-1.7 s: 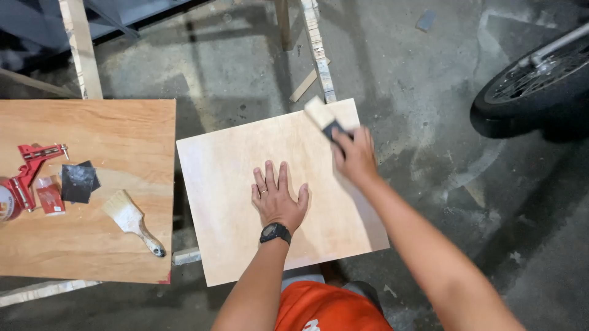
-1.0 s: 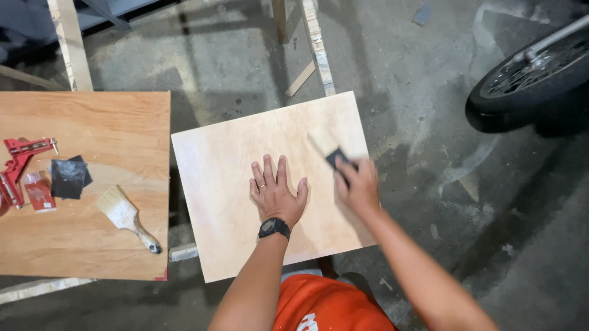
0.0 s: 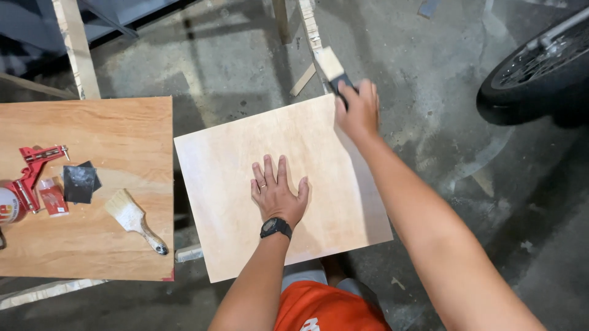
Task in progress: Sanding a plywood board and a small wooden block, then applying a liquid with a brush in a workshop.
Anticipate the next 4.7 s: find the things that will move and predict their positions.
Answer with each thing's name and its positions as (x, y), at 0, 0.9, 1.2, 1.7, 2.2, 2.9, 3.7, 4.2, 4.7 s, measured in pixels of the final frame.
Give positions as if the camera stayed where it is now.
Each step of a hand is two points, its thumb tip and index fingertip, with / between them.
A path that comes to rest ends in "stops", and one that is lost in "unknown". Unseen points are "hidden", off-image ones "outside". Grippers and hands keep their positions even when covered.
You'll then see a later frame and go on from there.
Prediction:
wooden sanding block wrapped in black sandpaper: (340, 83) (339, 73) (356, 198) (333, 77) (344, 210) (341, 194) (349, 208) (372, 113) (362, 249)
left hand: (305, 183)/(283, 158) (305, 182)/(282, 158) (305, 181)/(282, 158) (305, 183)/(282, 158) (298, 180)/(282, 158) (300, 179)/(283, 157) (300, 180)/(283, 158) (299, 180)/(283, 159) (294, 196)/(282, 173)
right hand: (338, 100)/(339, 88) (337, 92)/(338, 77) (356, 216)/(354, 203) (332, 95)/(334, 80) (344, 226)/(343, 213) (342, 212)/(339, 197) (351, 226)/(350, 212) (367, 130)/(374, 115) (358, 266)/(362, 253)

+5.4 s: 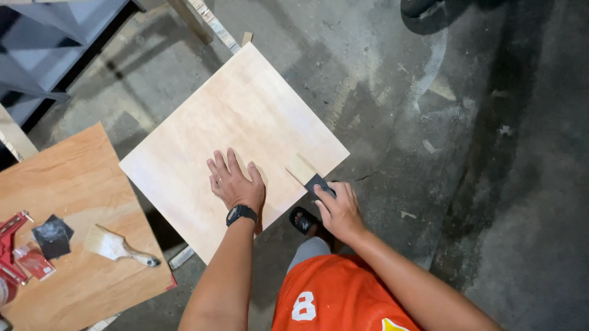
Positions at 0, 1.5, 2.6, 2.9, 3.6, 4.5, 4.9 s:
wooden sanding block wrapped in black sandpaper: (316, 184) (297, 171) (240, 73) (284, 154) (259, 129) (276, 144) (231, 51)
right hand: (318, 201)/(315, 189) (302, 186)/(296, 175) (248, 90)/(243, 79) (293, 169)/(283, 159) (269, 143)/(260, 134) (288, 159)/(278, 150) (241, 68)/(235, 55)

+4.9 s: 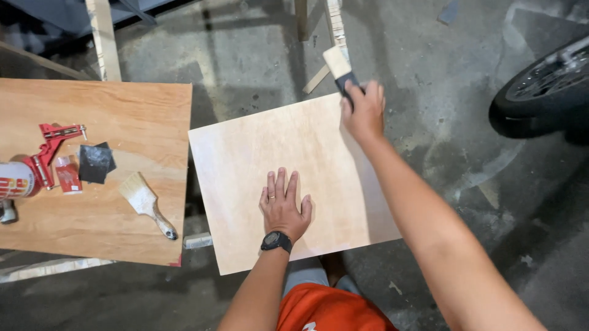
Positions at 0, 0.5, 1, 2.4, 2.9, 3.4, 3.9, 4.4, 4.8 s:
wooden sanding block wrapped in black sandpaper: (346, 82) (345, 145) (347, 121) (336, 185) (320, 189) (303, 206) (308, 210) (256, 221) (196, 236)
left hand: (307, 198)/(296, 173) (307, 198)/(296, 173) (308, 197)/(296, 173) (294, 234)/(296, 218) (259, 248)/(264, 235) (186, 231)/(186, 227) (168, 215)/(151, 216) (245, 230)/(260, 218) (199, 242)/(207, 231)
right hand: (346, 100)/(347, 86) (350, 162)/(346, 149) (352, 145)/(352, 128) (339, 201)/(340, 189) (319, 205)/(324, 195) (306, 207)/(303, 204) (318, 212)/(311, 208) (269, 220)/(266, 214) (220, 227)/(221, 224)

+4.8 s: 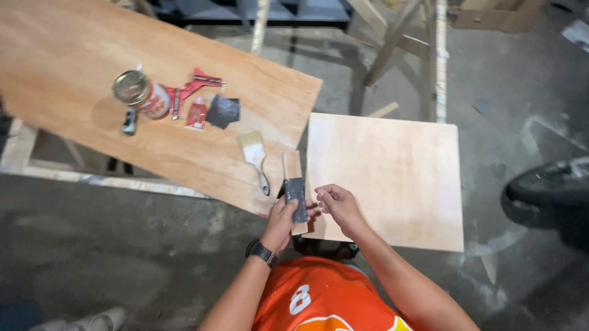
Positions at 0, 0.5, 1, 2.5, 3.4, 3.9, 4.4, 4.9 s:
wooden sanding block wrapped in black sandpaper: (294, 194) (239, 235) (235, 246) (233, 216) (245, 200) (231, 209) stops
dark square metal scraper: (222, 112) (222, 112) (220, 112) (272, 196) (259, 213) (249, 229) (245, 234) (244, 232)
left hand: (298, 199)/(301, 194) (225, 240)/(248, 229) (225, 252)/(247, 244) (221, 219)/(244, 216) (235, 207)/(248, 203) (220, 217)/(236, 211) (218, 221)/(233, 214) (218, 221)/(233, 215)
right hand: (320, 192)/(317, 192) (248, 165)/(250, 159) (220, 127)/(234, 102) (278, 201)/(268, 191) (278, 214)/(252, 209) (268, 227)/(241, 227) (263, 234)/(238, 231) (259, 232)/(238, 227)

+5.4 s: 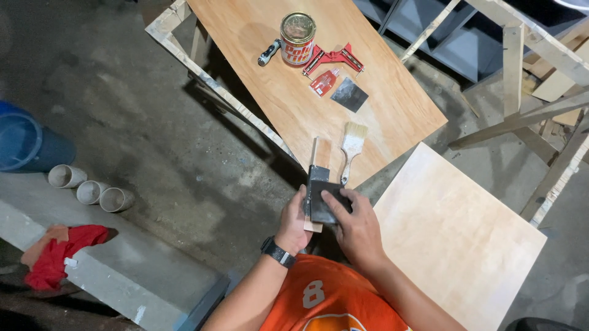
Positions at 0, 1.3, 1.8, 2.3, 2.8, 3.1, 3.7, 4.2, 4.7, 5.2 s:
wooden sanding block wrapped in black sandpaper: (318, 184) (312, 173) (314, 171) (318, 172) (314, 172) (313, 173) (310, 170) (310, 172) (323, 186) (325, 194)
dark square metal scraper: (329, 202) (323, 209) (325, 209) (327, 208) (324, 212) (325, 210) (323, 209) (322, 203) (358, 167) (350, 171)
left hand: (305, 187)/(317, 189) (299, 173)/(320, 178) (299, 173)/(321, 178) (305, 175)/(319, 180) (301, 174)/(318, 181) (301, 172)/(318, 176) (297, 172)/(314, 177) (297, 172)/(317, 178) (315, 177)/(332, 190) (317, 181)/(334, 194)
right hand: (337, 212)/(325, 195) (346, 219)/(322, 201) (348, 217)/(324, 200) (344, 215)/(324, 201) (343, 217)/(322, 205) (344, 216)/(323, 202) (341, 214)/(321, 202) (341, 211)/(321, 196) (358, 173)/(359, 175) (349, 178)/(350, 185)

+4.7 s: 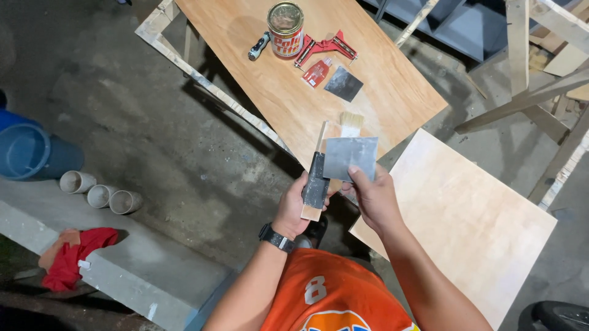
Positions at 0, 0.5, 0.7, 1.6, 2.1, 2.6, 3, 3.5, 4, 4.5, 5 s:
wooden sanding block wrapped in black sandpaper: (317, 180) (319, 188) (318, 193) (318, 191) (318, 194) (318, 195) (318, 195) (317, 195) (318, 195) stops
dark square metal scraper: (351, 159) (343, 164) (337, 168) (338, 169) (337, 169) (341, 170) (341, 172) (339, 174) (340, 174) (344, 173) (347, 175)
left hand: (308, 172)/(326, 184) (311, 176)/(328, 188) (311, 175)/(328, 188) (311, 176)/(330, 188) (312, 178)/(328, 189) (314, 177)/(333, 188) (314, 179)/(331, 191) (312, 176)/(328, 187) (315, 176)/(330, 188) (317, 177)/(333, 188) (320, 177)/(335, 188)
right hand: (350, 165)/(352, 167) (341, 171)/(343, 178) (338, 173)/(340, 179) (336, 173)/(337, 175) (335, 177)/(338, 180) (338, 178)/(340, 179) (340, 180)/(341, 181) (329, 182)/(332, 185) (334, 181)/(336, 184) (337, 180)/(340, 183) (341, 181)/(343, 185)

